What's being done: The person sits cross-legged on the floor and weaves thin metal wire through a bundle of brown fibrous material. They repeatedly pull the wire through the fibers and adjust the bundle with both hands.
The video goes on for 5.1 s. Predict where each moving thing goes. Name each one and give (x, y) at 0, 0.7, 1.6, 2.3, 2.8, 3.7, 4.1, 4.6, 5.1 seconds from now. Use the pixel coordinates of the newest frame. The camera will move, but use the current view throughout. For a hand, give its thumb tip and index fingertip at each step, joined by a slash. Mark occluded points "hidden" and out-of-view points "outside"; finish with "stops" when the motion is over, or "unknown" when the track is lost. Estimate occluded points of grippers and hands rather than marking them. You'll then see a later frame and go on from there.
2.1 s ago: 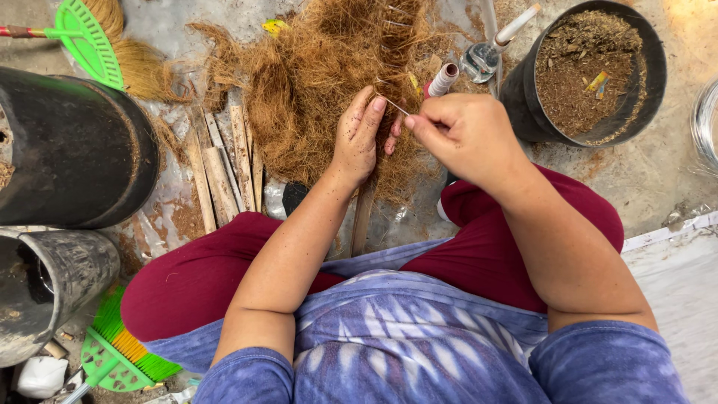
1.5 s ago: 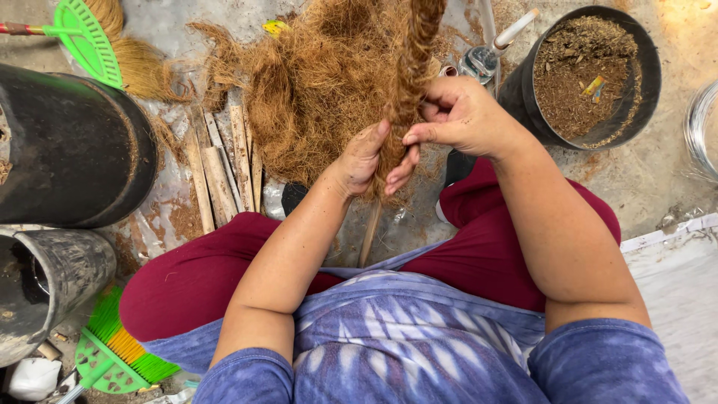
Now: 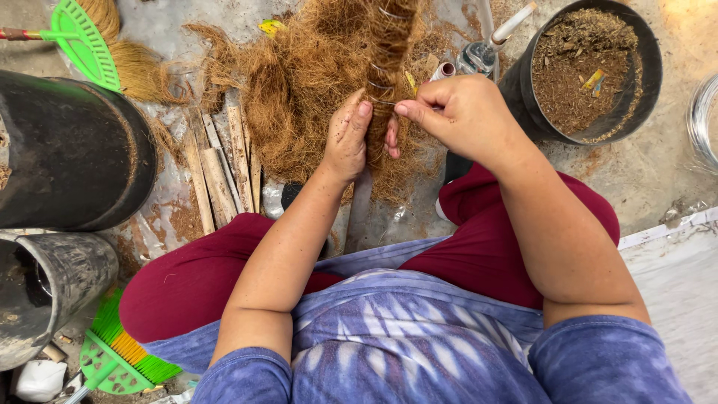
coir-wrapped wooden pole: (379, 101) (405, 98) (381, 96) (396, 104) (394, 98) (399, 102) (394, 99) (388, 101) (397, 98)
thin metal wire strand: (387, 102) (401, 110) (395, 98) (403, 107) (404, 87) (400, 113) (397, 86) (393, 107) (398, 101)
left hand: (365, 101)/(390, 101) (383, 103)/(403, 119) (373, 99)/(388, 91) (378, 115)/(402, 151) (391, 108)/(403, 93) (377, 105)/(406, 138) (383, 107)/(400, 94) (366, 109)/(395, 136) (371, 108)/(406, 127)
right hand: (399, 107)/(430, 118) (401, 121)/(443, 108) (416, 116)/(430, 119) (404, 126)/(432, 115) (416, 92)/(432, 76) (399, 123)/(398, 98) (403, 93)/(417, 77) (404, 122)/(412, 106) (392, 110)/(412, 96)

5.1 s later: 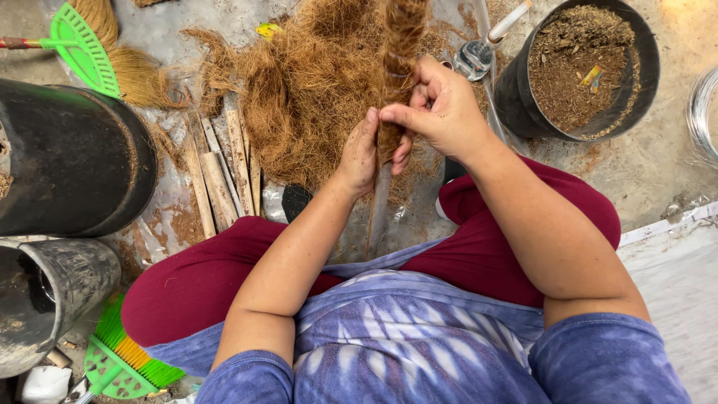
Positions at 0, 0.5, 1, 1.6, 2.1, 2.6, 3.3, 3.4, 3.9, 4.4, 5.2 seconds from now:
coir-wrapped wooden pole: (394, 99) (377, 99) (394, 104) (386, 100) (378, 100) (388, 104) (389, 99) (384, 101) (398, 104) (403, 98) (396, 103)
thin metal wire strand: (395, 101) (396, 94) (399, 122) (397, 82) (389, 104) (394, 111) (392, 97) (389, 105) (402, 119) (407, 91) (396, 121)
left hand: (368, 109)/(404, 127) (365, 105)/(389, 108) (371, 114)/(390, 161) (374, 109)/(395, 111) (360, 100)/(388, 113) (368, 112)/(396, 145) (376, 110)/(397, 107) (372, 106)/(391, 110) (375, 118)/(398, 158) (392, 119)/(407, 112) (378, 118)/(399, 148)
right hand: (389, 110)/(409, 96) (439, 67)/(434, 79) (405, 143)/(393, 118) (404, 88)/(406, 83) (405, 108)/(406, 105) (406, 118)/(408, 101) (396, 109)/(412, 93) (399, 117)/(418, 116) (401, 135)/(436, 125) (394, 107)/(409, 83) (399, 139)/(431, 126)

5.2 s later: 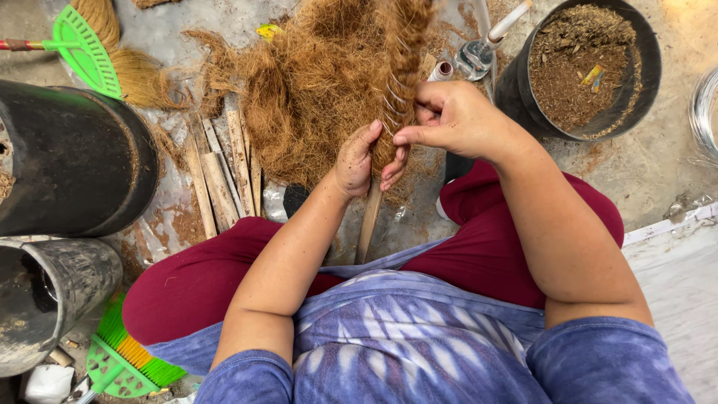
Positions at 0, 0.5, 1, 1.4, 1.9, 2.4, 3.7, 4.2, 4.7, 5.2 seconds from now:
coir-wrapped wooden pole: (396, 103) (399, 97) (384, 98) (396, 104) (375, 98) (388, 103) (383, 99) (397, 100) (401, 104) (409, 97)
thin metal wire strand: (396, 121) (403, 90) (393, 100) (399, 117) (400, 98) (391, 124) (391, 109) (401, 114) (404, 118) (411, 93)
left hand: (378, 118)/(399, 148) (387, 118)/(405, 111) (370, 112)/(394, 116) (377, 115)/(408, 134) (366, 108)/(386, 102) (372, 123)/(397, 146) (371, 109)/(393, 115) (382, 114)/(402, 114) (376, 115)/(408, 146) (387, 119)/(411, 112)
right hand: (399, 139)/(431, 126) (391, 104)/(400, 84) (408, 105)/(403, 91) (395, 130)/(398, 116) (430, 68)/(428, 69) (393, 139)/(411, 129) (404, 114)/(400, 120) (416, 114)/(418, 123) (407, 128)/(413, 124) (400, 106)/(408, 84)

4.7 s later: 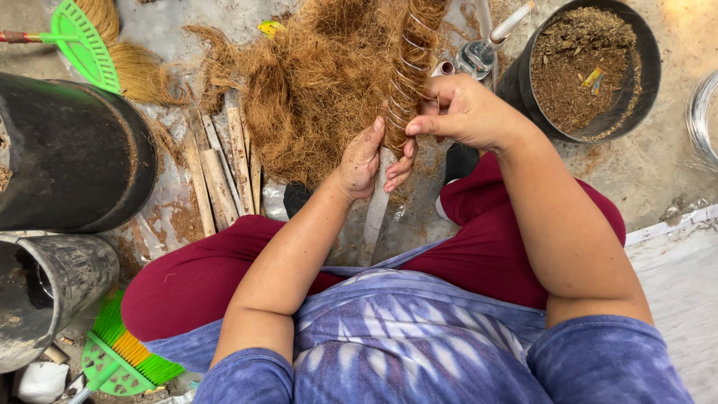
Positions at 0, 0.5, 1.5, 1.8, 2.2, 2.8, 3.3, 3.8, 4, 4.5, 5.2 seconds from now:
coir-wrapped wooden pole: (403, 103) (411, 97) (405, 102) (412, 101) (396, 98) (382, 99) (392, 99) (402, 103) (403, 101) (412, 99) (452, 82)
thin metal wire strand: (406, 117) (413, 92) (405, 118) (414, 108) (399, 109) (390, 112) (395, 110) (418, 100) (415, 98) (418, 103) (449, 92)
left hand: (377, 114)/(409, 145) (388, 118)/(412, 111) (380, 112)/(407, 140) (389, 109)/(413, 101) (386, 116)/(396, 100) (373, 109)/(393, 104) (383, 114)/(399, 107) (383, 118)/(414, 139) (383, 115)/(413, 131) (396, 107)/(422, 118) (294, 91)/(294, 91)
right hand: (408, 127)/(415, 123) (402, 105)/(410, 83) (408, 125)/(409, 119) (411, 120)/(406, 99) (417, 98)/(413, 73) (395, 132)/(417, 141) (408, 126)/(417, 144) (418, 116)/(427, 119) (417, 109)/(415, 114) (429, 111)/(434, 112) (447, 90)/(447, 79)

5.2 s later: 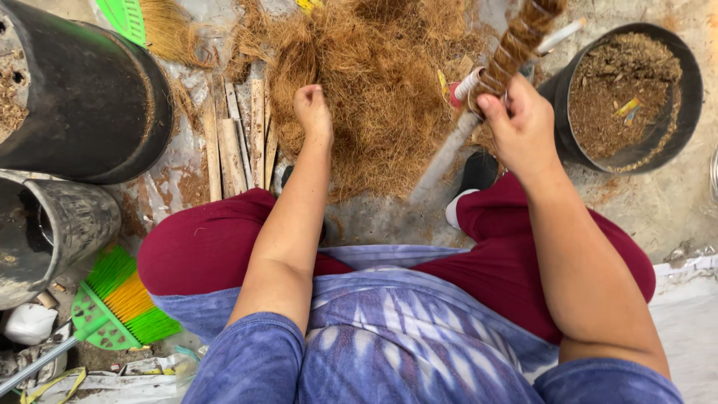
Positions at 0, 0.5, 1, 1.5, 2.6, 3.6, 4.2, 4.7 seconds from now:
coir-wrapped wooden pole: (488, 90) (518, 88) (534, 97) (530, 98) (546, 94) (484, 84) (459, 83) (439, 90)
thin metal wire strand: (482, 99) (500, 112) (515, 119) (512, 118) (521, 122) (473, 94) (454, 91) (442, 83)
handful of brown coconut fiber: hidden (372, 127) (367, 95) (358, 133) (408, 95) (395, 122) (401, 135) (424, 131)
left hand: (322, 72)/(321, 72) (394, 123)/(350, 89) (363, 102)/(359, 95) (369, 145)/(349, 135) (413, 110)/(404, 107) (387, 123)/(395, 111) (395, 131)/(415, 116) (429, 140)/(436, 109)
right hand: (481, 96)/(482, 85) (495, 121)/(505, 126) (508, 127)/(520, 132) (504, 128)/(519, 133) (508, 133)/(516, 119) (472, 99)/(485, 99) (455, 97)/(473, 101) (438, 87)/(450, 90)

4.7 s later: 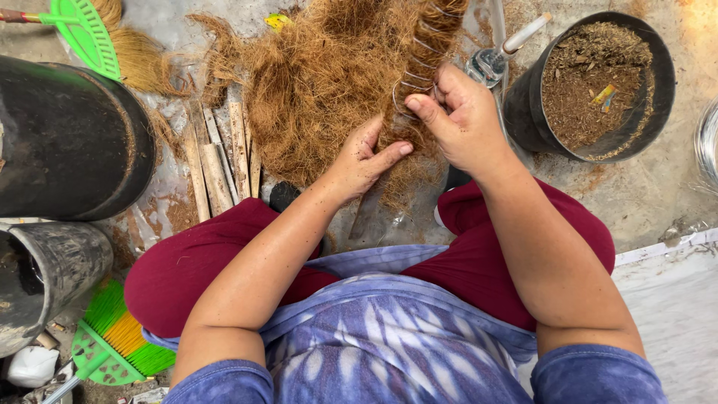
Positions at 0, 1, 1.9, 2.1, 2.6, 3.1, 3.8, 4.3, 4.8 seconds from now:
coir-wrapped wooden pole: (412, 99) (388, 98) (374, 102) (371, 102) (375, 107) (380, 107) (391, 110) (411, 105) (408, 104)
thin metal wire strand: (413, 92) (393, 89) (396, 118) (396, 115) (392, 116) (386, 116) (392, 120) (412, 106) (412, 97)
handful of brown coconut fiber: (402, 140) (373, 129) (366, 130) (364, 130) (383, 152) (383, 156) (393, 163) (398, 148) (392, 160)
left hand: (408, 147)/(413, 116) (346, 94)/(390, 96) (380, 124)/(377, 106) (382, 123)/(380, 109) (385, 133)/(387, 115) (376, 136)/(379, 102) (396, 145)/(389, 106) (335, 97)/(373, 108) (364, 125)/(408, 135)
right hand: (409, 97)/(422, 98) (391, 102)/(410, 109) (389, 133)/(443, 136) (388, 128)/(442, 127) (401, 140)/(401, 110) (391, 130)/(402, 119) (377, 141)/(411, 116) (396, 122)/(403, 101) (398, 111)/(402, 84)

